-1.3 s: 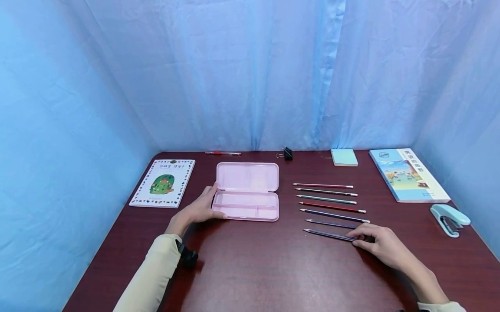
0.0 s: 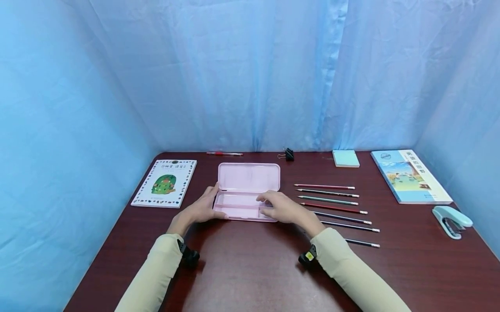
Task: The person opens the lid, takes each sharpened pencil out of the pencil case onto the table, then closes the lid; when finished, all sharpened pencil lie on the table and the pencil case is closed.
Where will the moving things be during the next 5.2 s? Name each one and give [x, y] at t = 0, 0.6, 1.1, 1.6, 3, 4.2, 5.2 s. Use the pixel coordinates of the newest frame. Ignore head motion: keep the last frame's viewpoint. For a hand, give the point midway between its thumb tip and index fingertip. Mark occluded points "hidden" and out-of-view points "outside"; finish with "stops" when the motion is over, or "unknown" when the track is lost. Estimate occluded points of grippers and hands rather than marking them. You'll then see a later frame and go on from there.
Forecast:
pink striped pencil: [246, 206] [246, 206] [253, 200] [282, 201] [342, 251] stops
right hand: [263, 204] [265, 204] [267, 199] [298, 202] [361, 250] [325, 210] [280, 172]

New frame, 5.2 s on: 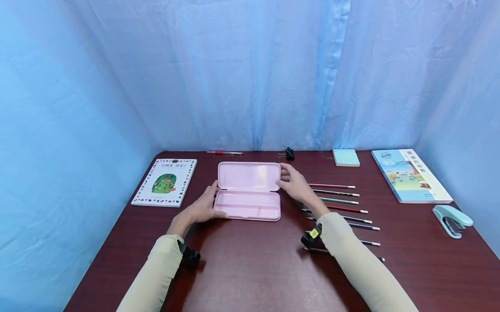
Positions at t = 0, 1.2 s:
pink pencil case: [248, 192] [246, 204]
right hand: [281, 172] [277, 200]

